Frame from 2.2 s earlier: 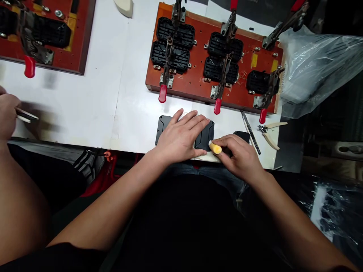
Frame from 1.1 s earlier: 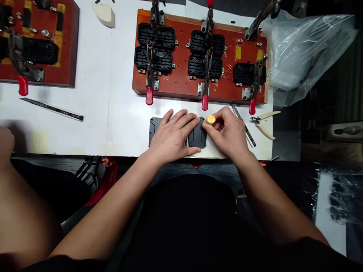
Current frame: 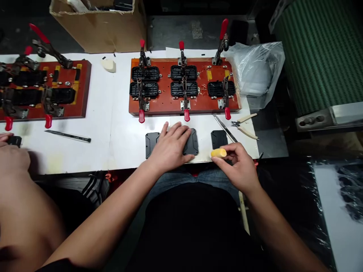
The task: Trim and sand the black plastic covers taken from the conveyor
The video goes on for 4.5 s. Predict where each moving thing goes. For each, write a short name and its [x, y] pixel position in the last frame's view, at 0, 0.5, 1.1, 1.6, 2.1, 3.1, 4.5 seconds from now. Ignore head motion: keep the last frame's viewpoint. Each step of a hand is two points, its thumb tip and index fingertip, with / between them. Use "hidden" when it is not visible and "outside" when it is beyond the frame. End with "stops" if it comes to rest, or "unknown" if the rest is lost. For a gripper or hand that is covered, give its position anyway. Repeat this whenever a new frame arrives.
yellow sanding tool: [219, 153] [185, 149] [181, 157] [173, 132] [181, 148] [223, 159] [170, 160]
black plastic cover: [190, 141] [208, 143] stops
black plastic cover: hidden [168, 146] [170, 149] [169, 148] [170, 148] [189, 145] [193, 143]
black plastic cover: [153, 144] [153, 144] [153, 144] [153, 144] [153, 144] [153, 144] [159, 153]
left hand: [195, 156]/[195, 131] [175, 163]/[169, 132] [175, 160]/[169, 137] [175, 160]/[167, 137] [175, 159]/[168, 138] [192, 159]/[191, 133] [167, 164]/[152, 138]
right hand: [212, 158]/[220, 151] [186, 153]/[182, 146] [176, 151]/[172, 148] [171, 142]/[173, 139] [173, 145]/[175, 144] [215, 161]/[221, 153] [164, 156]/[154, 156]

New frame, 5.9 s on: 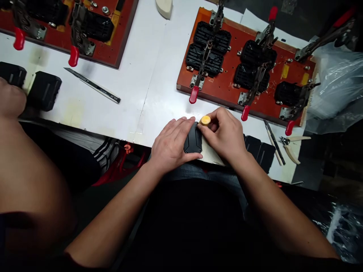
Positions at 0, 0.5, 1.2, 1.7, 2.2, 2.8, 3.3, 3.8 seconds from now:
yellow sanding tool: [205, 120] [207, 148] [277, 76] [279, 85] stops
orange air blow gun: [276, 187] [276, 187] [276, 187] [276, 187] [259, 189] [234, 193] [226, 197] [240, 197]
black plastic cover: [236, 146] [236, 146] [236, 146] [236, 146] [236, 146] [236, 146] [236, 146] [164, 193]
black plastic cover: [193, 139] [194, 142] [189, 140] [180, 162] [172, 181] [169, 182] [204, 130] [204, 130]
left hand: [202, 156]/[198, 119] [202, 156]/[198, 121] [190, 147]/[196, 120] unknown
right hand: [202, 132]/[207, 129] [203, 143]/[208, 140] [296, 72]/[301, 68] [261, 189]/[253, 187] unknown

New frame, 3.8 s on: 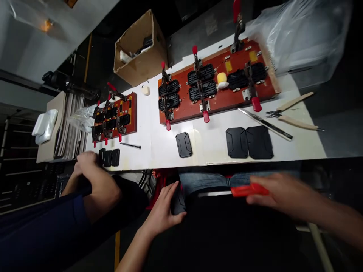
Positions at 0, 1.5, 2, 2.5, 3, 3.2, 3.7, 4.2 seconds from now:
orange air blow gun: [250, 190] [249, 202] [240, 191] [243, 200] [249, 200] [261, 200] [241, 185] [275, 201]
black plastic cover: [259, 142] [259, 142] [259, 142] [259, 142] [262, 142] [241, 156] [190, 196] [200, 186]
black plastic cover: [237, 143] [230, 147] [186, 199] [162, 155] [159, 150] stops
black plastic cover: [178, 200] [173, 146] stops
left hand: [182, 212]/[179, 182] [239, 169]/[237, 132] [193, 212]/[189, 181] [168, 162]/[161, 141] [270, 167]/[267, 126] [250, 175]/[245, 136] [196, 205]/[190, 177] [207, 192]/[206, 172]
right hand: [246, 200]/[261, 198] [248, 211]/[260, 204] [238, 198]/[253, 194] [242, 206]/[253, 201] [245, 210]/[257, 200] [258, 211]/[271, 204] [239, 197]/[256, 191] [286, 205]/[273, 191]

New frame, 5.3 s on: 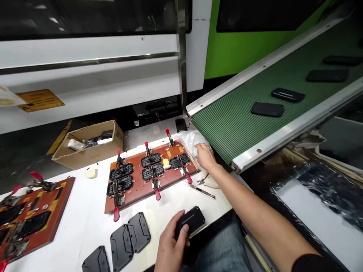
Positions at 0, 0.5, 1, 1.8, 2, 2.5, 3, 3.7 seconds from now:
black plastic cover: [190, 222] [191, 221] [190, 221] [185, 213] [182, 203] [173, 212] [171, 206] [176, 220]
small clear plastic bag: hidden hidden hidden [197, 166] [189, 205] [184, 205] [184, 209] [185, 209]
left hand: [187, 223]/[184, 212] [185, 224]/[184, 213] [184, 226]/[186, 214] [187, 221]/[188, 215] [185, 212]/[185, 208] [176, 214]/[177, 218] [173, 211]/[171, 206] [172, 228]/[164, 221]
right hand: [198, 152]/[195, 148] [194, 144]/[197, 143] unknown

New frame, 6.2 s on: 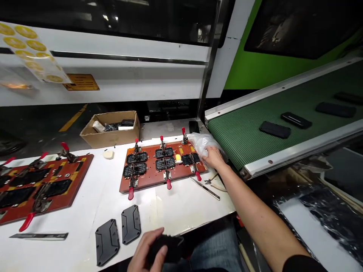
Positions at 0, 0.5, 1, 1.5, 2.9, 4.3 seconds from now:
black plastic cover: [167, 249] [174, 236] [180, 225] [186, 214] [181, 231] [199, 213]
small clear plastic bag: hidden hidden hidden [213, 167] [175, 214] [195, 213]
right hand: [204, 155]/[205, 149] [206, 150]/[208, 150] [208, 147]/[209, 147] [206, 177]/[205, 178] [190, 212]/[191, 215] [206, 225]/[200, 220]

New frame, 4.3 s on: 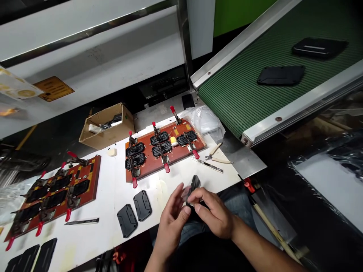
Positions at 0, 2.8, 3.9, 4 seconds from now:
black plastic cover: [127, 220] hidden hidden [183, 201]
small clear plastic bag: hidden hidden [207, 139] [202, 149]
right hand: [197, 205]/[189, 202] [205, 139]/[203, 136] [206, 145]/[208, 152] [199, 161]/[203, 165]

